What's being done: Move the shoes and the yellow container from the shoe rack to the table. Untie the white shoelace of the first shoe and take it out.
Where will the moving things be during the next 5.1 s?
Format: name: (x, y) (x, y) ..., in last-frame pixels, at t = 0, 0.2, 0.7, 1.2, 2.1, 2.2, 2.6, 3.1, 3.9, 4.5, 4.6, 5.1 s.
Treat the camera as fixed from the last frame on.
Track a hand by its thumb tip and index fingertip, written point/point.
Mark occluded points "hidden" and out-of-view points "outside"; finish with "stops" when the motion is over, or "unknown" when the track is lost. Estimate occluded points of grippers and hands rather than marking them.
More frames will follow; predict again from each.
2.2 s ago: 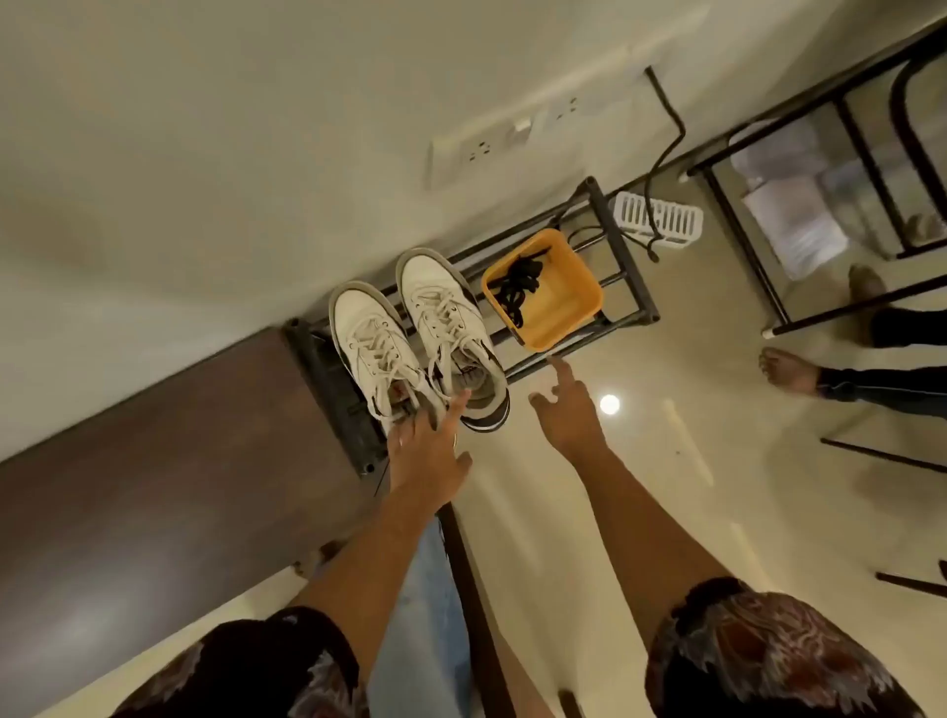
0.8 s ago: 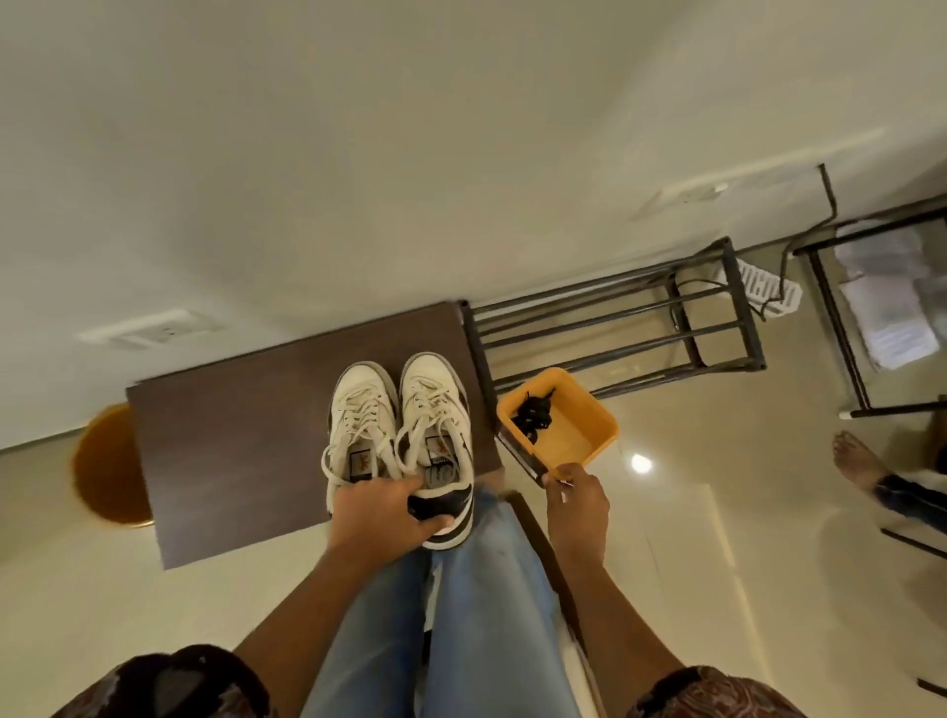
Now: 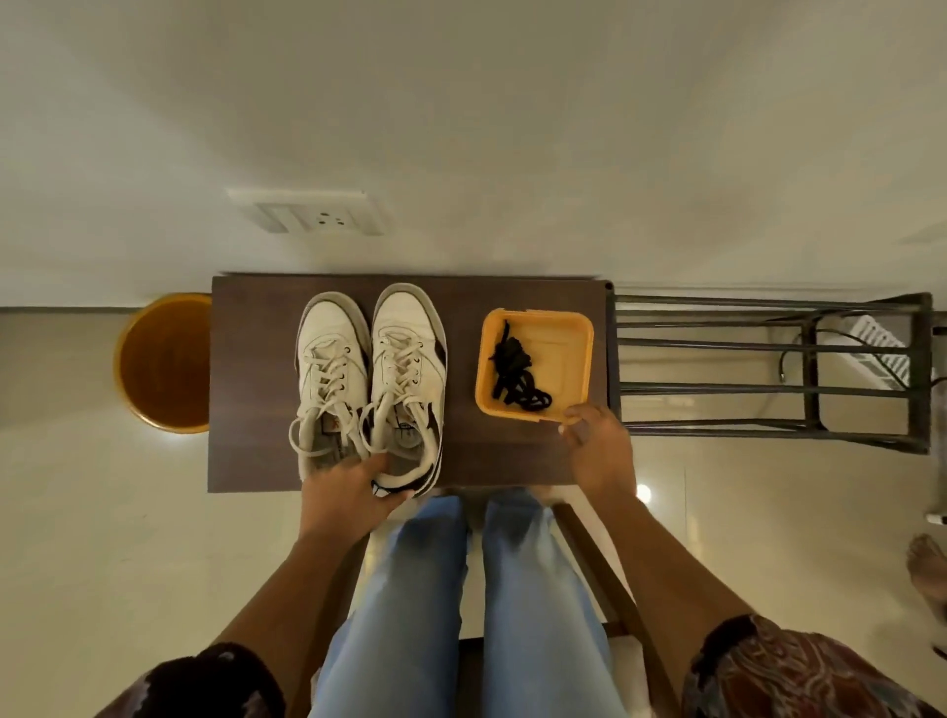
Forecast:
white sneaker with black trim: (407, 388) (409, 390) (408, 387) (408, 387) (411, 393) (401, 403) (340, 436) (355, 427) (407, 451) (404, 450) (404, 450) (398, 445)
white sneaker with black trim: (333, 388) (333, 390) (332, 389) (332, 389) (332, 403) (327, 401) (342, 378) (406, 409) (452, 439) stops
white shoelace: (400, 370) (401, 375) (398, 373) (398, 373) (397, 381) (401, 387) (326, 435) (347, 425) (403, 455) (406, 445) (408, 443) (390, 442)
left hand: (411, 490)/(383, 475) (410, 495)/(388, 466) (387, 448)/(382, 449) (392, 437)/(386, 461) (377, 452)/(345, 436) (354, 449)/(327, 432) (260, 441)/(273, 397) (361, 444)/(299, 417) (394, 459)/(387, 444) (381, 448)/(388, 440) (383, 449)/(393, 441) (385, 446)/(378, 434)
right hand: (566, 428)/(565, 417) (569, 433)/(575, 403) (537, 447)/(537, 422) (508, 441)/(519, 407) (489, 462)/(507, 421) (495, 456)/(514, 415) (508, 448)/(541, 406) (415, 482)/(421, 435) (434, 452)/(431, 437) (387, 478)/(410, 457) (390, 485)/(405, 454) (371, 502)/(407, 450)

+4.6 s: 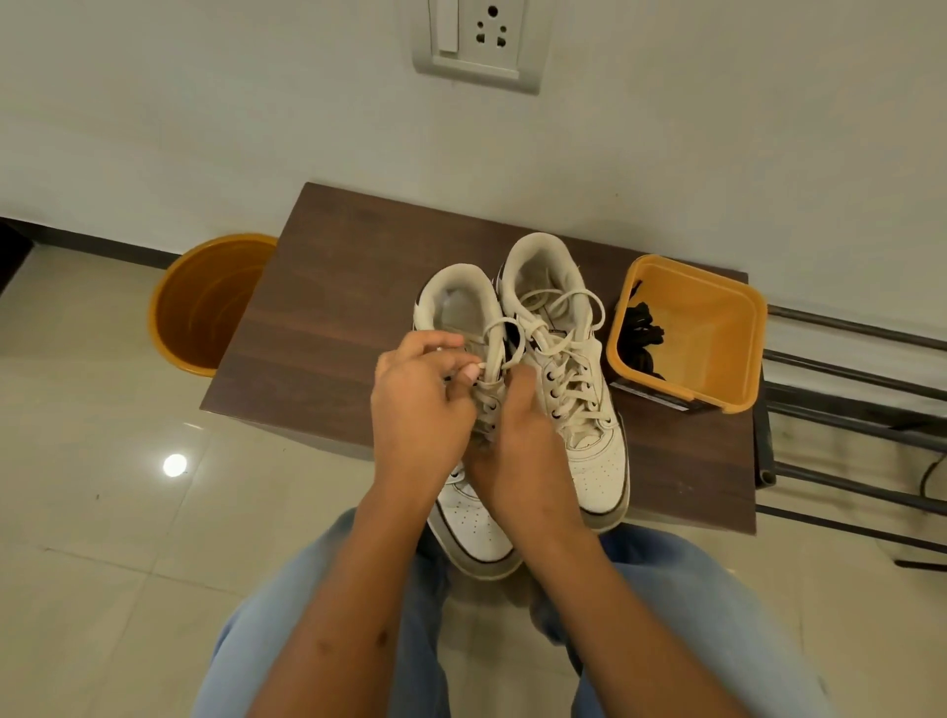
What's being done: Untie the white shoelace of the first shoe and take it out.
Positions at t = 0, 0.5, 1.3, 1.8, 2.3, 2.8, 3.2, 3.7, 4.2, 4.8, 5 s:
white sneaker with black trim: (468, 420) (460, 413) (462, 413) (451, 404) (454, 403) (450, 404) (442, 401) (434, 401) (439, 401) (438, 405) (451, 404)
white shoelace: (485, 391) (464, 381) (463, 376) (434, 364) (454, 366) (438, 364) (428, 360) (426, 368) (443, 380) (443, 387) (453, 384)
left hand: (464, 363)/(479, 359) (473, 349)/(465, 336) (450, 351)/(452, 339) (280, 313)/(282, 305) (440, 346)/(430, 339) (398, 303)/(392, 302) (355, 298)/(347, 295) (344, 320)/(348, 308) (433, 331)/(432, 323) (407, 338)/(419, 336) (418, 343)/(435, 341)
right hand: (458, 423)/(493, 380) (421, 449)/(496, 375) (428, 458)/(491, 384) (419, 453)/(485, 375) (423, 452)/(488, 377) (414, 454)/(488, 373) (408, 448)/(482, 365) (406, 461)/(478, 367) (393, 465)/(478, 355) (404, 460)/(475, 357) (415, 442)/(491, 366)

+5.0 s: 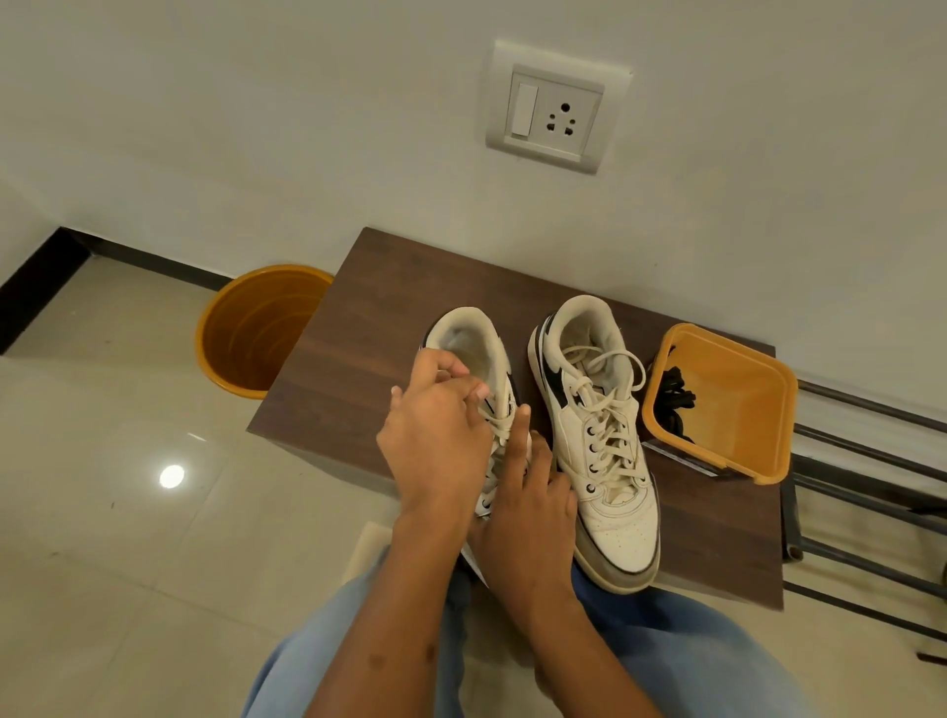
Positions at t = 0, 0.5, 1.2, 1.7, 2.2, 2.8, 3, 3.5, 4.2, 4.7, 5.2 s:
white sneaker with black trim: (484, 447) (510, 440) (508, 446) (511, 451) (508, 450) (514, 451) (513, 451) (513, 457) stops
white shoelace: (494, 429) (509, 414) (510, 414) (516, 426) (508, 425) (527, 422) (524, 426) (518, 431) (503, 432) (517, 436) (521, 429)
left hand: (471, 389)/(487, 388) (406, 383)/(416, 378) (493, 384)/(505, 367) (491, 373)/(494, 371) (491, 371)/(496, 370) (488, 371)/(494, 371) (488, 369)/(498, 370) (502, 376)/(504, 376) (386, 361)/(334, 360) (499, 372)/(468, 333) (514, 378)/(497, 368)
right hand: (458, 484)/(533, 415) (470, 473)/(567, 406) (514, 430)/(521, 389) (532, 411)/(529, 404) (505, 418)/(509, 402) (595, 383)/(599, 380) (562, 378)/(567, 360) (532, 407)/(525, 396) (531, 403)/(522, 401) (535, 406)/(526, 402) (529, 408)/(514, 385)

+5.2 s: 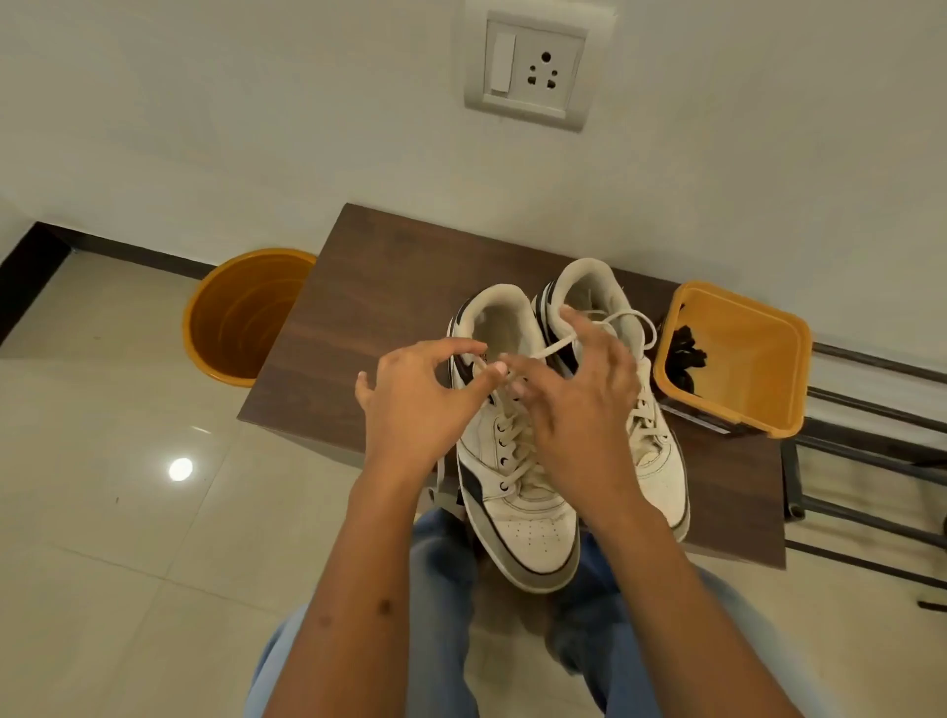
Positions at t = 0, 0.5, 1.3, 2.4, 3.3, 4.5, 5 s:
white shoelace: (515, 403) (532, 399) (507, 424) (544, 409) (530, 407) (541, 419) (543, 424)
left hand: (505, 350)/(487, 341) (499, 360)/(485, 338) (509, 365)/(502, 340) (505, 365)/(492, 338) (502, 364)/(492, 340) (511, 376)/(496, 339) (501, 374)/(509, 364)
right hand: (522, 381)/(505, 358) (630, 347)/(622, 347) (511, 410)/(497, 401) (633, 358)/(634, 360) (566, 358)/(553, 343) (565, 395)/(558, 390) (619, 406)/(622, 375)

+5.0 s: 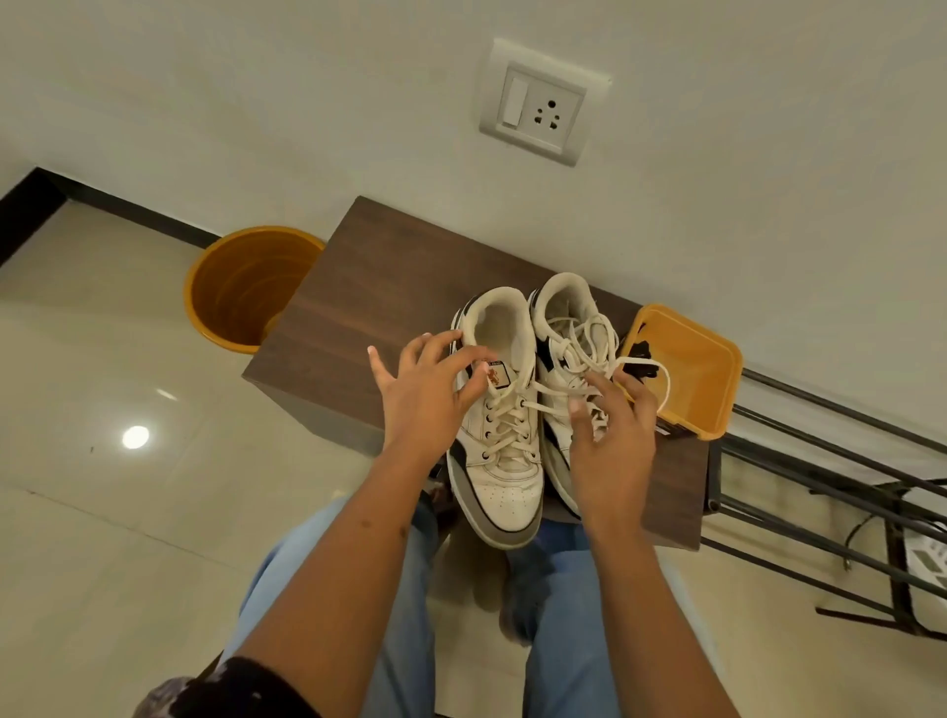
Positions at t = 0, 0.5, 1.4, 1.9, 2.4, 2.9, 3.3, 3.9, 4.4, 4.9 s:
white sneaker with black trim: (497, 416) (494, 410) (468, 399) (458, 395) (450, 394) (451, 393) (449, 395) (451, 393) (449, 393) (443, 394)
white shoelace: (515, 406) (517, 406) (488, 392) (472, 384) (465, 382) (469, 382) (455, 378) (462, 389) stops
left hand: (485, 360)/(492, 354) (507, 390)/(509, 394) (486, 370)/(475, 374) (395, 341)/(397, 320) (412, 347)/(432, 344) (460, 348)/(455, 362) (360, 317)/(375, 312) (437, 357)/(453, 358) (420, 360)/(432, 358) (408, 365)/(426, 361)
right hand: (578, 397)/(584, 372) (452, 467)/(534, 419) (446, 443)/(505, 393) (437, 441)/(503, 384) (426, 453)/(490, 391) stops

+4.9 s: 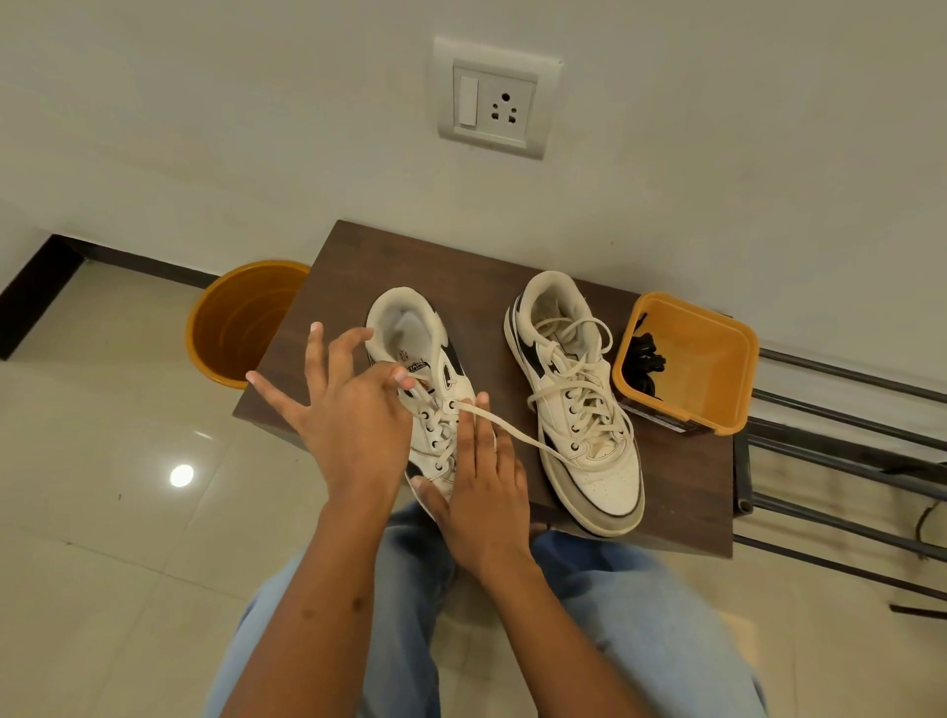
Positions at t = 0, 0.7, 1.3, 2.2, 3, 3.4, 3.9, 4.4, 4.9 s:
white sneaker with black trim: (429, 413) (434, 411) (433, 412) (438, 404) (430, 404) (427, 407) (432, 402) (434, 401) (441, 396)
left hand: (386, 388)/(404, 382) (398, 421)/(416, 421) (380, 406)/(392, 412) (443, 376)/(445, 374) (426, 375)/(438, 374) (435, 380)/(443, 388) (356, 357)/(352, 340) (447, 382)/(443, 375) (436, 390)/(436, 386)
right hand: (417, 474)/(473, 405) (424, 469)/(473, 413) (419, 469)/(472, 406) (412, 466)/(475, 401) (410, 467)/(471, 399) (412, 466)/(471, 400) (415, 454)/(473, 390) (407, 470)/(473, 392) (407, 463)/(479, 389)

